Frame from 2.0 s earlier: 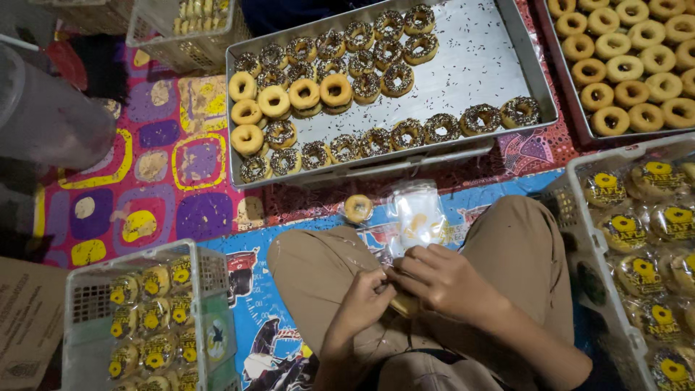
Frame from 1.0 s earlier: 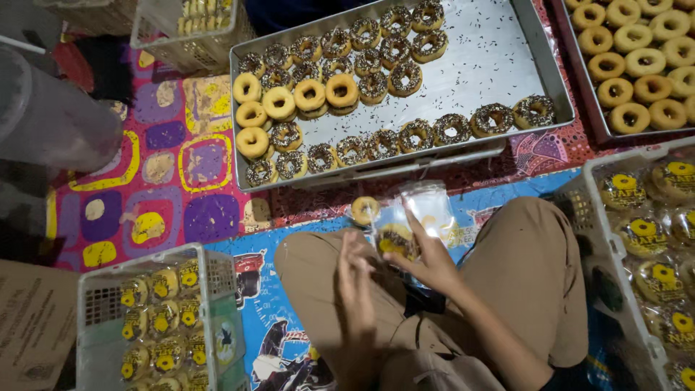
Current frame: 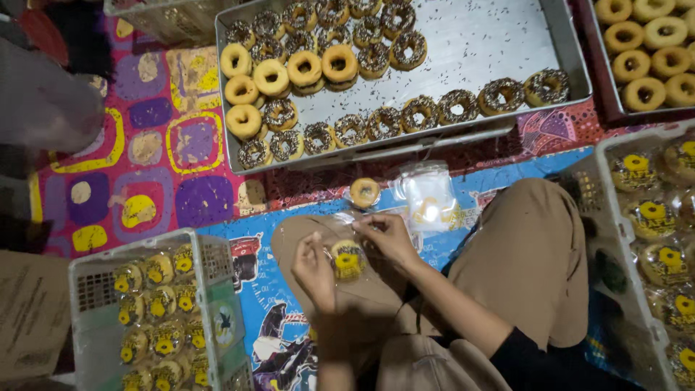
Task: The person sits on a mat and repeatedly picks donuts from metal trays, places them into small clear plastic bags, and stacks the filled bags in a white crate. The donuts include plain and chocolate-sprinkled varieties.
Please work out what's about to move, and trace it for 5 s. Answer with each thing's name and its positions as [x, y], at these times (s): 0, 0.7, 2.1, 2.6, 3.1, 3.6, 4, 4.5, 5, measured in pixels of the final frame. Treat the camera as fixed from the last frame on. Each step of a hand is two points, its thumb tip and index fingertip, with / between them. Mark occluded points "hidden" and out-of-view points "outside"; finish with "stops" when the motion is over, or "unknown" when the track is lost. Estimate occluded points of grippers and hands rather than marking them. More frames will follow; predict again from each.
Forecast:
bagged sprinkled donut: [346, 260] [364, 196] stops
chocolate-sprinkled donut: [408, 50] [408, 50] [408, 50] [382, 183] [344, 214] [351, 219] [405, 271] [406, 274] [355, 221]
clear bag with yellow logo: hidden [426, 199] [304, 208] [331, 197] [339, 204] [354, 212] [405, 257] [409, 265] [358, 219]
left hand: [316, 237]/[321, 236] [352, 203]/[342, 201] [282, 206]/[290, 197] [298, 194]/[324, 171] [318, 216]/[319, 193] [356, 223]/[363, 194] [404, 257]/[401, 241] [395, 257]/[398, 254] [338, 253]/[318, 223]
right hand: [357, 227]/[356, 231] [421, 204]/[422, 197] [415, 76]/[433, 19] [403, 204]/[405, 165] [367, 242]/[364, 211] [384, 259]/[383, 261] [398, 241]/[404, 222] [417, 259]/[402, 244] [373, 254]/[375, 196]

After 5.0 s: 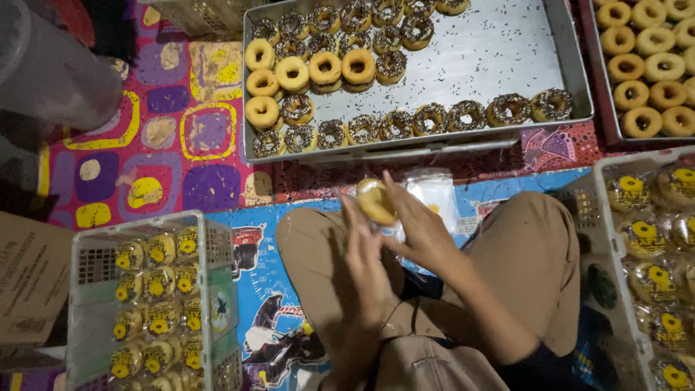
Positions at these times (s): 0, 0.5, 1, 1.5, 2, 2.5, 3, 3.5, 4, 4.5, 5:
bagged donut: hidden hidden hidden hidden [371, 187] [371, 187] [381, 191] [392, 196] [577, 251] outside hidden
bagged sprinkled donut: [375, 191] [375, 191] [375, 191] [381, 192] [397, 236] [566, 284] hidden hidden hidden hidden hidden
chocolate-sprinkled donut: [377, 202] [368, 256] [335, 249] [434, 221] [453, 239] [645, 300] outside outside outside hidden hidden
clear bag with yellow logo: [377, 204] [367, 252] [335, 249] [434, 221] [454, 239] [647, 300] outside outside outside hidden hidden
left hand: [360, 229]/[341, 201] [344, 220]/[346, 225] [319, 254]/[318, 257] [380, 209]/[389, 173] [399, 219]/[416, 215] [519, 282]/[539, 275] [400, 220]/[416, 171] [409, 210]/[408, 171] [575, 200]/[619, 216] [442, 206]/[453, 205] [356, 221]/[346, 214]
right hand: [388, 238]/[398, 181] [375, 229]/[367, 218] [355, 253]/[358, 264] [429, 235]/[438, 213] [453, 236]/[455, 207] [601, 304]/[664, 269] outside outside [588, 276]/[614, 217] outside [644, 178]/[656, 153]

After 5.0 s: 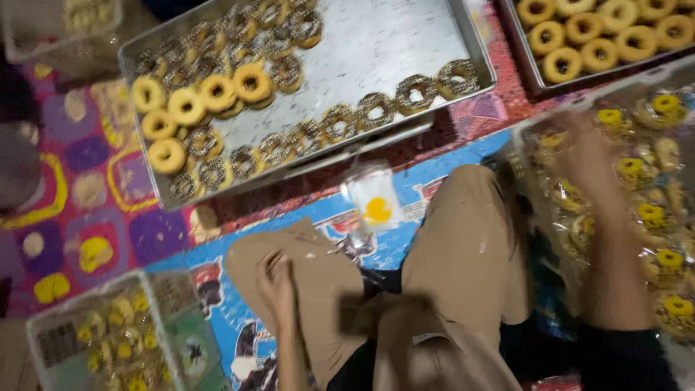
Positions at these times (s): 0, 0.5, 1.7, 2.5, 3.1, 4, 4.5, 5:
chocolate-sprinkled donut: [308, 136] [308, 136] [291, 158] [242, 262] [264, 224] [339, 332] [317, 317] [304, 297]
clear bag with yellow logo: hidden [365, 213] [248, 249] [247, 249] [263, 222] [342, 324] [320, 312] [308, 298]
left hand: [286, 260]/[276, 253] [310, 289]/[307, 277] [229, 253]/[235, 238] [240, 259]/[243, 226] [246, 221]/[257, 199] [341, 298]/[351, 293] [309, 297]/[322, 291] [297, 304]/[296, 264]
right hand: [544, 154]/[550, 127] [365, 204]/[366, 204] [312, 163]/[286, 136] [272, 288]/[255, 258] [333, 322]/[305, 324] [317, 310]/[300, 296] [346, 241]/[343, 230] [288, 308]/[276, 297]

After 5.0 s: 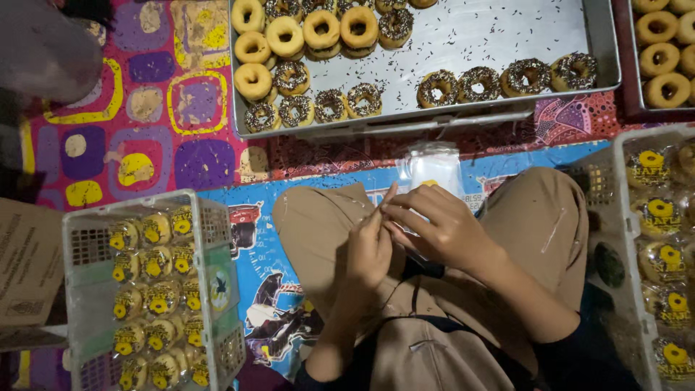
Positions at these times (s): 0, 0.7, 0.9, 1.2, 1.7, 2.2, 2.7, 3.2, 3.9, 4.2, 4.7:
chocolate-sprinkled donut: [393, 223] [375, 198] [381, 214] [372, 247] [343, 228] [377, 170] stops
chocolate-sprinkled donut: [364, 100] [364, 100] [364, 100] [364, 100] [364, 100] [364, 100] [364, 100] [364, 100] [368, 189] [352, 170] [428, 247]
clear bag with yellow logo: [394, 226] [377, 209] [379, 216] [372, 243] [343, 228] [377, 170] stops
clear bag with yellow logo: hidden hidden hidden hidden hidden [425, 181] [435, 183] [310, 177] [340, 173] [346, 162] [424, 238]
left hand: [383, 229]/[392, 187] [372, 213]/[330, 190] [345, 221]/[342, 197] [345, 204]/[354, 205] [324, 228]/[320, 232] [370, 170]/[356, 168] [460, 207]/[466, 196] [290, 175]/[296, 168] [310, 176]/[323, 157] [328, 171]/[337, 145] [410, 228]/[417, 216]
right hand: [392, 223]/[389, 206] [393, 223]/[397, 177] [379, 218]/[398, 164] [383, 214]/[378, 201] [364, 235]/[365, 240] [432, 170]/[436, 163] [441, 204]/[441, 187] [358, 104]/[395, 95] [378, 210]/[387, 177] [371, 205]/[368, 164] [412, 217]/[417, 194]

